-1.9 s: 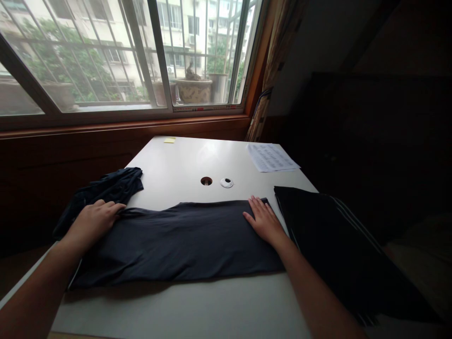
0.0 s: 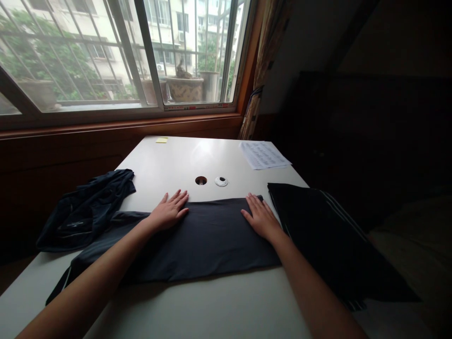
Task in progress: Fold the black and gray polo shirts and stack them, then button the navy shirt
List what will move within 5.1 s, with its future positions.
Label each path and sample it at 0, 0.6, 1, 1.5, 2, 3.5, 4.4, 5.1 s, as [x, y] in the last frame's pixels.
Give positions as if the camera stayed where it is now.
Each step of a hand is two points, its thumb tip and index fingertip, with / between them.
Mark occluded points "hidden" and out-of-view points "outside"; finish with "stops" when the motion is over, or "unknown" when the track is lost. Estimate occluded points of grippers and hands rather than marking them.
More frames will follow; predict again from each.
gray polo shirt: [185, 242] [185, 242] [185, 242] [189, 244] [179, 253] [203, 248] [206, 248] [208, 248]
left hand: [187, 210]/[190, 196] [134, 232]/[138, 209] [106, 273]/[117, 248] [105, 273]/[115, 250] [102, 274]/[114, 252] [197, 212]/[200, 207] [211, 202]/[205, 199] [205, 194]/[204, 188]
right hand: [243, 211]/[246, 197] [252, 207]/[251, 197] [259, 217]/[268, 200] [280, 219]/[278, 205] [235, 204]/[224, 187] [234, 269]/[227, 252] [243, 266]/[238, 264] [241, 265]/[237, 262]

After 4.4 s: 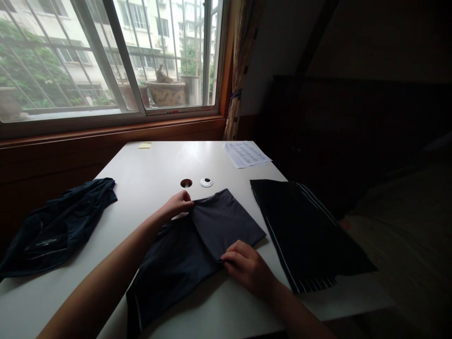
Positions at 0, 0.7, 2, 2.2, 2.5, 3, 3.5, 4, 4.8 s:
gray polo shirt: [192, 250] [192, 249] [173, 251] [165, 269] [166, 266] [166, 268] [171, 267] [171, 267] [176, 251]
left hand: [195, 204]/[190, 202] [188, 196]/[188, 190] [127, 236]/[131, 231] [141, 232]/[143, 231] [143, 235]/[143, 237] [140, 233]/[138, 236] [168, 246]/[172, 227] [153, 241]/[151, 223] [196, 295]/[201, 260]
right hand: [227, 262]/[222, 260] [223, 261]/[218, 258] [138, 317]/[150, 305] [164, 260]/[161, 246] [170, 259]/[165, 242] [171, 257]/[165, 244] [173, 248]/[170, 227] [197, 216]/[197, 200] [210, 216]/[209, 205]

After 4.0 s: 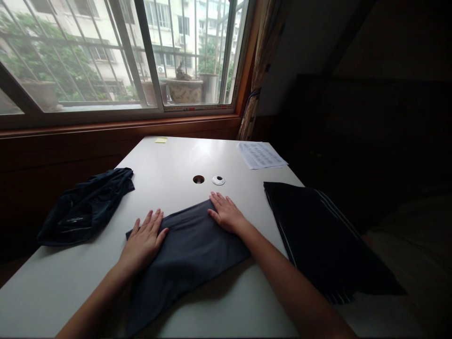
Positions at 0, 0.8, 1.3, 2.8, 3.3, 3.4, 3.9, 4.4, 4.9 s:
gray polo shirt: [184, 256] [187, 242] [195, 233] [203, 227] stops
left hand: [166, 230]/[164, 213] [204, 286]/[211, 253] [194, 262]/[208, 242] [183, 219]/[181, 206] [217, 209]/[220, 196] [213, 206]/[215, 193] [176, 196]/[176, 187] [170, 198]/[170, 196] [165, 194]/[165, 194]
right hand: [208, 211]/[209, 196] [221, 213]/[220, 202] [232, 209]/[230, 199] [223, 225]/[227, 206] stops

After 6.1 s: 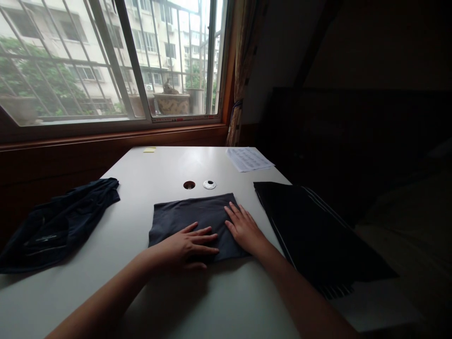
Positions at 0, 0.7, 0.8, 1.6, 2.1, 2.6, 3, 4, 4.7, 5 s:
gray polo shirt: [196, 226] [196, 226] [196, 226] [196, 226] [196, 226] [202, 233] [205, 254] [198, 263] [197, 262] [183, 252]
left hand: [204, 271]/[221, 253] [193, 231]/[198, 215] [188, 227]/[192, 212] [165, 212]/[158, 200] [177, 217]/[182, 205] [188, 237]/[198, 235] [201, 270]/[205, 274] [174, 215]/[177, 208] [186, 227]/[183, 226] [171, 215]/[169, 216]
right hand: [227, 222]/[225, 208] [227, 224]/[225, 209] [227, 224]/[225, 209] [229, 225]/[227, 210] [238, 221]/[236, 206] [242, 220]/[238, 209] [242, 218]/[240, 212] [220, 231]/[219, 212] [210, 273]/[207, 257] [204, 276]/[193, 249]

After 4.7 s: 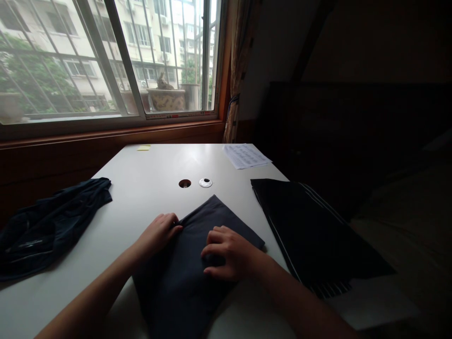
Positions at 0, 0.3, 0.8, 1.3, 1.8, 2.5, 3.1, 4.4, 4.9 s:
gray polo shirt: [192, 264] [177, 253] [155, 244] [154, 243] [155, 246] [177, 265] [175, 266] [181, 267] [195, 261]
left hand: [181, 227]/[178, 227] [165, 216]/[163, 216] [140, 217]/[136, 213] [139, 218]/[137, 211] [136, 225]/[138, 216] [183, 210]/[186, 198] [182, 201]/[182, 191] [194, 192]/[196, 184] [170, 210]/[166, 209]
right hand: [205, 275]/[202, 258] [199, 279]/[188, 251] [210, 241]/[202, 229] [165, 282]/[156, 276] [167, 287]/[172, 287] [209, 264]/[199, 252] [175, 274]/[176, 243] outside/[200, 302] [248, 267]/[239, 269]

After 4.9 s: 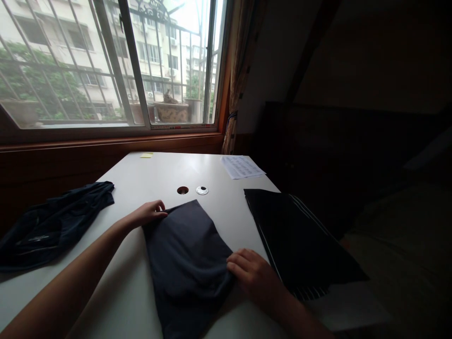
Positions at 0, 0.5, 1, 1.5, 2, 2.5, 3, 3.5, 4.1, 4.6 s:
gray polo shirt: [187, 262] [194, 262] [194, 262] [191, 261] [195, 259] [195, 259] [195, 259] [194, 255] [192, 253] [190, 254]
left hand: [168, 214]/[164, 213] [156, 233]/[149, 234] [146, 240]/[149, 229] [141, 248]/[137, 242] [183, 239]/[189, 220] [183, 212]/[183, 201] [152, 218]/[156, 213] [153, 243]/[153, 238] [141, 235]/[148, 221] [143, 226]/[146, 216]
right hand: [235, 268]/[227, 270] [258, 252]/[247, 252] [225, 238]/[225, 227] [230, 232]/[231, 231] [232, 232]/[230, 229] [234, 233]/[232, 231] [236, 235]/[233, 231] [233, 234]/[234, 240] [230, 242]/[231, 242] [229, 254]/[226, 243]

